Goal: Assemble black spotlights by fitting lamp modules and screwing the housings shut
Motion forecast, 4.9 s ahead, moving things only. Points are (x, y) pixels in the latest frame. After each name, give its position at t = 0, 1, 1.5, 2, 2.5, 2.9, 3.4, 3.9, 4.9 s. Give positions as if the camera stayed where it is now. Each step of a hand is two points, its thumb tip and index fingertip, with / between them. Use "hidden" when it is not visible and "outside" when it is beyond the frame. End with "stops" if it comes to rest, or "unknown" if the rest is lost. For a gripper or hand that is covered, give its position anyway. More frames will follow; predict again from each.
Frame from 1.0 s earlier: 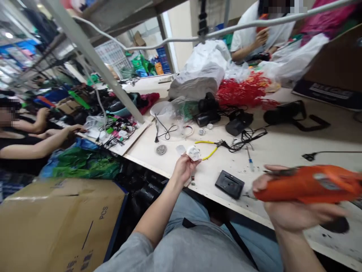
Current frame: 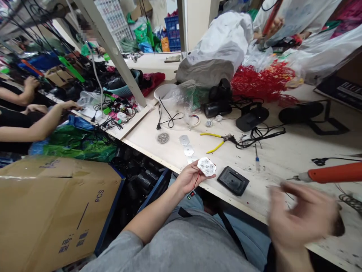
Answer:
round LED lamp module: (206, 167) (205, 183) (203, 181) hidden hidden hidden hidden hidden hidden
black spotlight housing with cord: (252, 118) (252, 118) (252, 118) (252, 118) (252, 118) (252, 118) (246, 117) (270, 100) (249, 130)
black power cord: hidden hidden (126, 163) (107, 132) (94, 111) (120, 109) hidden hidden hidden
left hand: (204, 169)/(207, 159) (177, 185)/(178, 178) (115, 165)/(120, 168) unknown
right hand: (248, 181)/(259, 177) (205, 187)/(212, 172) (199, 183)/(203, 173) (189, 193)/(188, 187) (197, 185)/(196, 183) (209, 170)/(207, 172) (238, 119)/(253, 99) (252, 114)/(299, 74) (268, 119)/(262, 119)

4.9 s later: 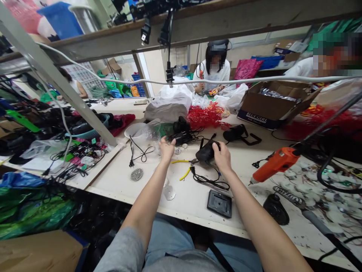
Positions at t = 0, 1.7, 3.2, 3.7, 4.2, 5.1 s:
orange electric screwdriver: (274, 165) (274, 165) (254, 178) (239, 185) (220, 194) (210, 181)
black spotlight housing with cord: (207, 153) (190, 197) (196, 189) (202, 196) (203, 199) (206, 201)
left hand: (179, 139)/(174, 136) (191, 208)/(180, 190) (186, 198)/(186, 179) (203, 210)/(199, 188) (209, 211)/(200, 194) (215, 211)/(203, 192)
right hand: (214, 143)/(212, 143) (259, 195)/(276, 187) (300, 190)/(254, 167) unknown

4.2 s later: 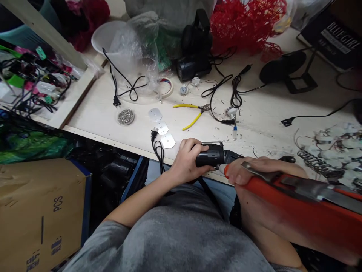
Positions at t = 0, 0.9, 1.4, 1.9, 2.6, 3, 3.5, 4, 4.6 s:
orange electric screwdriver: (300, 193) (279, 161) (266, 142) (225, 161) (167, 162) (238, 201) (201, 185) (336, 127) outside
black spotlight housing with cord: (209, 155) (212, 157) (211, 156) (199, 160) (189, 155) (196, 154) (197, 150) (204, 147) (202, 146)
left hand: (212, 166)/(207, 148) (220, 167)/(210, 147) (220, 166)/(214, 143) (198, 171)/(193, 144) (197, 167)/(189, 144) (198, 171)/(191, 145) (196, 165)/(190, 144) (205, 165)/(193, 142) (192, 161)/(187, 139)

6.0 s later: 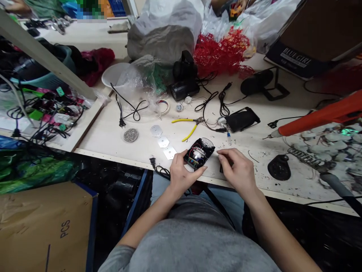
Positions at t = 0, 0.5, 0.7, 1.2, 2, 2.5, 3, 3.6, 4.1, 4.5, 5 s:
left hand: (204, 165)/(189, 150) (212, 162)/(193, 146) (213, 162)/(193, 146) (215, 168)/(200, 149) (214, 167)/(195, 145) (215, 166)/(195, 145) (216, 164)/(196, 144) (216, 165)/(196, 137) (216, 164)/(199, 142) (211, 164)/(200, 142) (207, 164)/(198, 142)
right hand: (222, 155)/(216, 154) (216, 154)/(211, 154) (216, 154)/(212, 154) (211, 154)/(213, 155) (208, 153)/(210, 153) (208, 151)/(207, 149) (209, 149)/(208, 151) (216, 149)/(207, 149) (211, 150)/(207, 150) (211, 150)/(206, 150) (208, 150)/(204, 152)

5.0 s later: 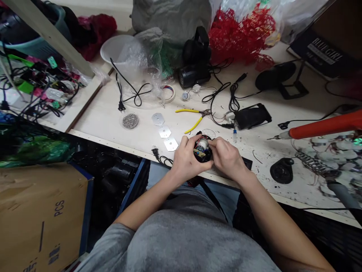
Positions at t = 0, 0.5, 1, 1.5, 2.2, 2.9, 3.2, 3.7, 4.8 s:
black spotlight housing with cord: (203, 149) (202, 148) (202, 149) (203, 149) (204, 145) (205, 146) (205, 148) (207, 146) (211, 144)
left hand: (209, 159)/(202, 135) (208, 158)/(201, 134) (209, 160)/(201, 136) (210, 161)/(201, 138) (218, 157)/(201, 131) (218, 158)/(204, 136) (219, 160)/(203, 136) (217, 162)/(199, 134) (198, 157)/(219, 128)
right hand: (213, 145)/(208, 147) (212, 144)/(208, 145) (214, 146)/(209, 147) (213, 148)/(210, 153) (218, 141)/(210, 141) (218, 145)/(213, 146) (219, 145)/(212, 146) (221, 146)/(215, 144) (203, 165)/(210, 161)

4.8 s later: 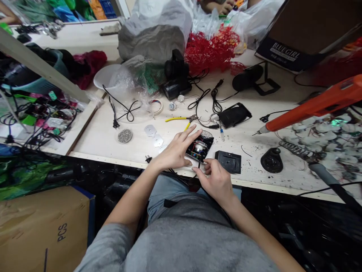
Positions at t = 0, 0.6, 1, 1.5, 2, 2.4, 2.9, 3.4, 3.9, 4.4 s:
black housing cover half: (235, 116) (235, 116) (235, 116) (235, 116) (235, 116) (235, 116) (235, 116) (233, 116) (232, 116) (231, 108)
left hand: (191, 160)/(204, 130) (192, 157)/(206, 129) (193, 158)/(204, 130) (194, 159)/(203, 128) (193, 158)/(193, 132) (194, 154)/(194, 145) (198, 161)/(202, 153) (193, 162)/(201, 153) (190, 161)/(183, 133) (194, 162)/(186, 125)
right hand: (195, 167)/(201, 162) (204, 163)/(200, 165) (206, 162)/(201, 168) (203, 162)/(204, 168) (194, 147)/(193, 138) (199, 147)/(197, 144) (204, 148)/(200, 150) (219, 122)/(240, 104) (220, 124)/(237, 111) (218, 123)/(234, 97)

